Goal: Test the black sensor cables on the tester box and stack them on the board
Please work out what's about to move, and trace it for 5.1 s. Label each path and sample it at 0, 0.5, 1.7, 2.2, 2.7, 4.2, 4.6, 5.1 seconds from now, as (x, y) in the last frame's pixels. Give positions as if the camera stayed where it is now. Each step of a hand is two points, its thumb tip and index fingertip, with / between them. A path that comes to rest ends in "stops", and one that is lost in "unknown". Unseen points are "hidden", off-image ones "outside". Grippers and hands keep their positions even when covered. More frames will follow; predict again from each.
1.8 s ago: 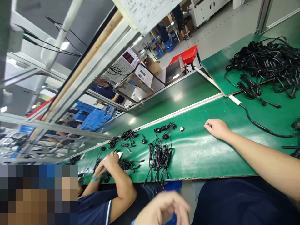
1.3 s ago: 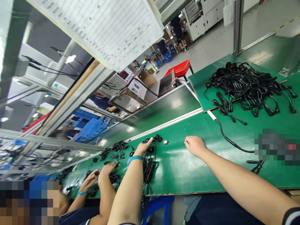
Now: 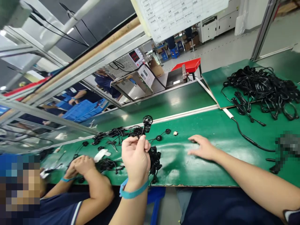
black sensor cable with round head: (152, 156) (204, 146) (219, 141) (218, 142) (221, 128) (214, 127) (221, 126) (221, 126)
black sensor cable with round head: hidden hidden hidden hidden hidden (220, 139) (217, 139) (216, 133)
black sensor cable with round head: hidden hidden hidden hidden hidden hidden (219, 143) (218, 137)
left hand: (145, 136)/(133, 140) (177, 121)/(166, 124) (152, 147)/(152, 147) (190, 163)/(188, 159) (186, 140)/(183, 140) (189, 145)/(183, 145) (187, 153)/(181, 151) (185, 142)/(181, 143)
right hand: (187, 153)/(188, 140) (201, 163)/(202, 154) (228, 149)/(224, 143) (225, 147)/(221, 145) (220, 132)/(218, 129) (217, 128)/(214, 127) (224, 141)/(224, 140) (228, 134)/(223, 133)

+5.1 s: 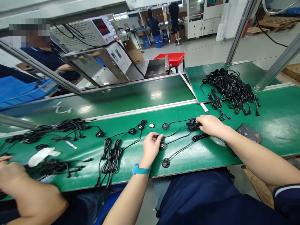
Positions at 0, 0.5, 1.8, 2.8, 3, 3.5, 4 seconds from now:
black sensor cable with round head: (200, 137) (199, 138) (199, 141) (199, 142) (199, 141) (202, 142) (198, 142)
left hand: (162, 134)/(159, 136) (170, 165)/(168, 159) (152, 136)/(149, 133) (158, 164)/(160, 164) (156, 156)/(156, 156) (158, 155)/(157, 155) (161, 155)/(156, 151)
right hand: (202, 127)/(199, 126) (204, 132)/(202, 131) (203, 158)/(201, 159) (173, 154)/(172, 155) (172, 154)/(171, 155) (176, 144)/(178, 144) (201, 124)/(199, 118)

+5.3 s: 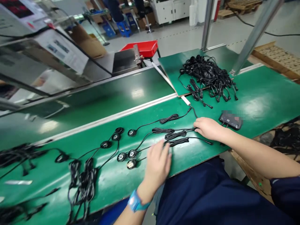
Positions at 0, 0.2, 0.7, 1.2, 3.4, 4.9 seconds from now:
black sensor cable with round head: (179, 142) (176, 142) (172, 142) (176, 142) hidden (178, 138)
black tester lead with connector: hidden hidden (221, 136) (218, 133) (214, 136) (214, 136)
left hand: (168, 155)/(170, 144) (198, 151)/(200, 143) (204, 148)/(203, 142) (207, 139)/(208, 138) unknown
right hand: (197, 131)/(198, 130) (195, 131)/(197, 134) (222, 138)/(218, 136) (213, 135)/(213, 134) (235, 139)/(237, 132) (237, 136)/(237, 130)

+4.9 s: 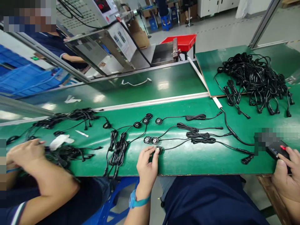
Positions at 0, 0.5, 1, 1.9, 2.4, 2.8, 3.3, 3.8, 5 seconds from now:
black sensor cable with round head: (198, 135) (198, 135) (199, 136) (196, 135) (200, 136) (200, 136) (198, 137) (204, 137) (205, 138)
black tester lead with connector: (247, 153) (247, 153) (247, 153) (247, 153) (253, 155) (251, 154) (253, 151) (247, 147) (249, 150)
left hand: (158, 152)/(157, 150) (154, 155)/(156, 155) (151, 141)/(152, 142) (155, 145)/(155, 143) (230, 157)/(230, 150) (238, 160)/(228, 158) (229, 138)/(228, 140) (240, 147)/(235, 147) (243, 146)/(244, 144)

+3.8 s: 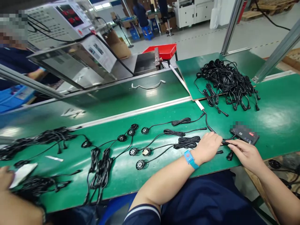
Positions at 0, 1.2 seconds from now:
left hand: (222, 144)/(219, 145) (224, 142)/(226, 140)

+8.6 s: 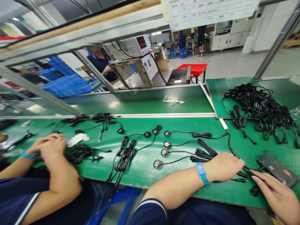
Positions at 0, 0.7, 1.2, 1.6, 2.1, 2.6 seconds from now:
black tester lead with connector: (251, 173) (257, 176) (254, 176) (259, 179) (256, 177) (250, 178)
left hand: (244, 171)/(239, 166) (249, 174)/(247, 175) (246, 175)/(244, 175) (254, 175)/(250, 176) (246, 175)/(243, 169) (174, 151)/(169, 143)
right hand: (257, 181)/(253, 173) (259, 182)/(253, 175) (258, 184)/(253, 176) (259, 181)/(254, 177) (260, 182)/(257, 176) (281, 195)/(287, 188)

